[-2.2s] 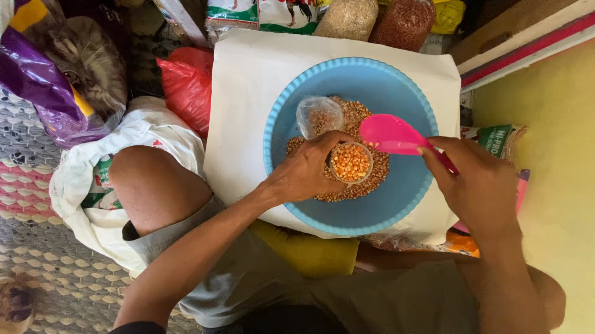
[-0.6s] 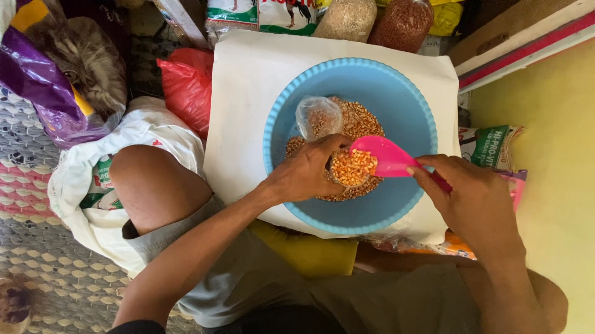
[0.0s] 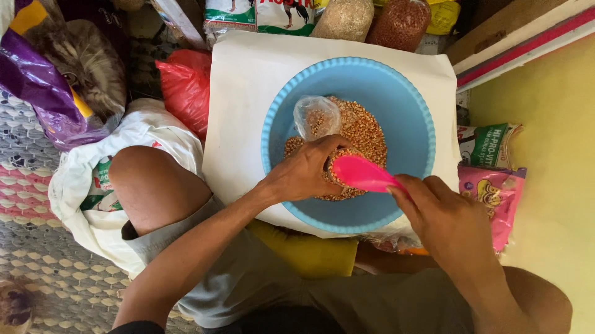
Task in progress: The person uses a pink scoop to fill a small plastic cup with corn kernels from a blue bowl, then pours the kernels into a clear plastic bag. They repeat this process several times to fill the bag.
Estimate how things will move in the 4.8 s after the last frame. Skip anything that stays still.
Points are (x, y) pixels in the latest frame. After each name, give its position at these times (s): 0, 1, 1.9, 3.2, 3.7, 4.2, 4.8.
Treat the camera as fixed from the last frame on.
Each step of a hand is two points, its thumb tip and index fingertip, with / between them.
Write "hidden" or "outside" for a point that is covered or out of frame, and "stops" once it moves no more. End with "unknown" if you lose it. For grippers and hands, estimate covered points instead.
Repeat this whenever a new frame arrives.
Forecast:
pink plastic scoop: (367, 175) (393, 162) (371, 169) hidden (329, 185) stops
small clear plastic cup: (343, 169) (346, 172) (342, 173) (347, 184) (353, 180) (343, 165) (338, 159)
clear plastic bag: (317, 118) (317, 118) (317, 118) (317, 118) (317, 118) (323, 132) (329, 126)
left hand: (335, 189)/(347, 147) (334, 192)/(346, 154) (336, 193)/(347, 153) (340, 208)/(350, 160) (326, 193)/(331, 148) (296, 127)/(299, 114) (324, 135)/(335, 120)
right hand: (396, 190)/(404, 178) (423, 180)/(429, 172) (398, 184)/(403, 187) (342, 210)/(350, 148) (343, 197)/(354, 154) (335, 187)/(346, 143) (330, 182)/(353, 117)

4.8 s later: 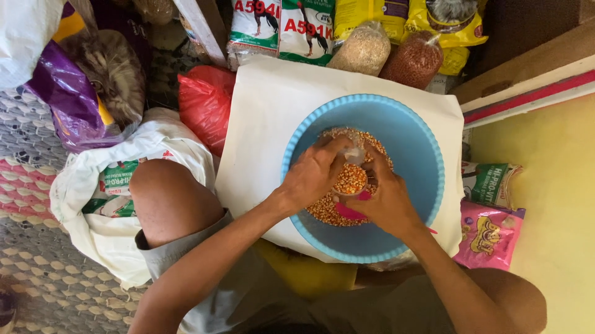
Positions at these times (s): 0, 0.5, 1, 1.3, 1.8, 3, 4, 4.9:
small clear plastic cup: (351, 180) (362, 172) (364, 171) (365, 169) (365, 169) (366, 170) (367, 171) (367, 154)
right hand: (341, 201)/(367, 141) (352, 188)/(377, 154) (354, 188)/(375, 154) (352, 187)/(375, 153) (352, 186)/(377, 151) (350, 187)/(376, 151) (350, 186)/(371, 149) (345, 171)/(369, 128)

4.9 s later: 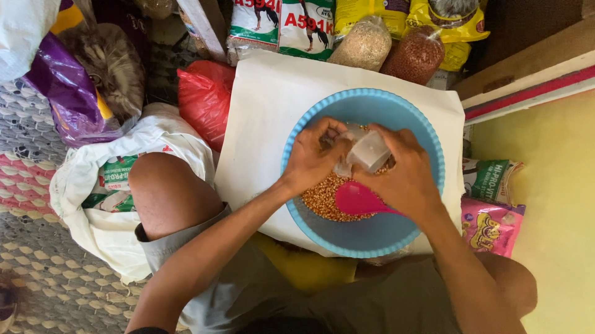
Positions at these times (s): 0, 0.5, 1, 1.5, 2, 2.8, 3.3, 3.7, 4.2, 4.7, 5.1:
pink plastic scoop: (363, 199) (363, 199) (363, 199) (363, 199) (363, 199) (348, 203) (391, 200) (378, 191) (385, 185) (376, 209) (389, 202)
small clear plastic cup: (370, 151) (404, 136) (383, 191) (365, 187) (333, 181) (333, 175) (337, 190) (344, 193) (335, 193) (336, 187) (341, 193)
clear plastic bag: (346, 148) (357, 140) (360, 131) (358, 145) stops
left hand: (346, 142)/(347, 134) (339, 119)/(345, 112) (340, 110)/(343, 94) (338, 186)/(330, 172) (326, 207)/(343, 166) (321, 196)/(340, 157) (320, 209)/(344, 170) (330, 209)/(350, 175) (315, 198)/(346, 168) (321, 197)/(351, 173) (323, 213)/(354, 180)
right hand: (348, 168)/(373, 125) (383, 145)/(401, 112) (372, 204)/(377, 172) (366, 205)/(365, 166) (380, 191)/(387, 181) (366, 197)/(362, 197) (414, 210)/(418, 214) (394, 208)/(402, 197) (409, 184)/(413, 196) (397, 209)/(408, 211) (416, 212)/(418, 204)

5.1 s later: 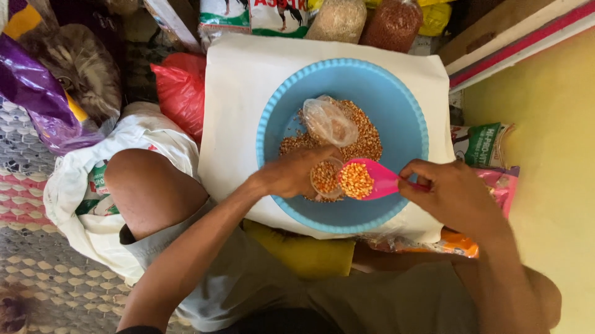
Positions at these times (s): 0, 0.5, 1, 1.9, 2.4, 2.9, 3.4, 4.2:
pink plastic scoop: (372, 180) (361, 168) (350, 179) (368, 165) (370, 160) (359, 181) (349, 185) (349, 185)
small clear plastic cup: (327, 177) (336, 182) (321, 175) (334, 184) (331, 182) (327, 188) (333, 188) (339, 163)
left hand: (311, 199)/(339, 162) (325, 205)/(347, 161) (312, 198)/(336, 158) (315, 207)/(346, 158) (312, 205)/(343, 159) (312, 213)/(339, 169) (323, 214)/(340, 168) (323, 127)/(329, 116)
right hand: (402, 187)/(404, 180) (391, 175)/(395, 176) (370, 180)/(369, 176) (401, 178)/(405, 171) (402, 167)/(409, 166) (378, 180)/(385, 183) (332, 211)/(331, 160) (333, 182)/(343, 141)

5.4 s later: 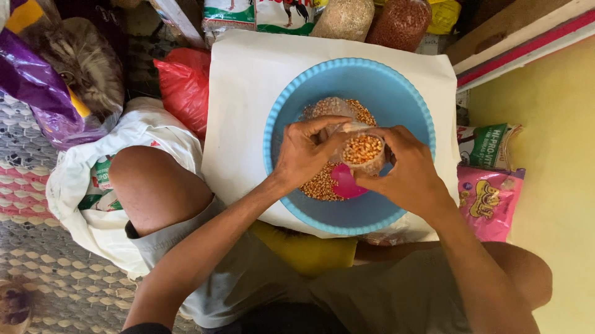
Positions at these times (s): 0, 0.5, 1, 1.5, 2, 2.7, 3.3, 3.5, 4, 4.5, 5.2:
small clear plastic cup: (363, 152) (365, 149) (361, 148) (361, 146) (363, 144) (362, 143) (350, 144) (392, 119) hidden hidden hidden
clear plastic bag: (336, 122) (335, 120) (333, 120) (332, 121) (332, 122) (331, 121) (327, 121) (335, 140) (336, 135) (352, 144) (364, 143)
left hand: (343, 129)/(350, 118) (339, 134)/(347, 121) (341, 130)/(349, 119) (338, 129)/(347, 118) (339, 129)/(345, 117) (339, 126)/(344, 114) (336, 124)/(344, 113) (328, 115)/(334, 107) (326, 114)/(334, 99) (333, 122)/(338, 107) (369, 177)/(363, 179)
right hand: (349, 172)/(366, 129) (349, 166)/(372, 130) (345, 166)/(368, 130) (341, 163)/(365, 132) (341, 162)/(365, 128) (344, 162)/(364, 122) (339, 162)/(353, 116) (379, 137)/(399, 87) (358, 134)/(346, 127) (328, 157)/(335, 147) (396, 89)/(378, 123)

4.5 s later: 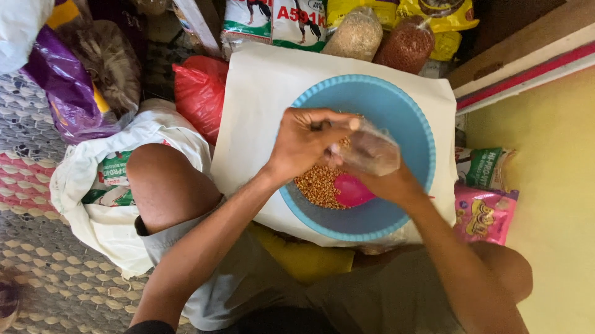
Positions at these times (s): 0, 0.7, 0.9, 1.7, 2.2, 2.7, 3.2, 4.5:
clear plastic bag: (362, 150) (375, 149) (380, 146) (330, 141) (335, 150) (328, 176) (329, 172) (325, 176)
left hand: (347, 128)/(352, 114) (377, 181)/(370, 184) (378, 166)/(382, 171) (318, 101)/(330, 127) (339, 127)/(356, 143) (350, 156)/(351, 174) (340, 164)/(341, 162) (330, 158)/(329, 158)
right hand: (338, 161)/(345, 152) (409, 100)/(388, 131) (425, 98)/(398, 129) (335, 178)/(359, 123) (347, 168)/(371, 158) (358, 173)/(374, 160) (372, 143)/(362, 159) (344, 164)/(340, 169)

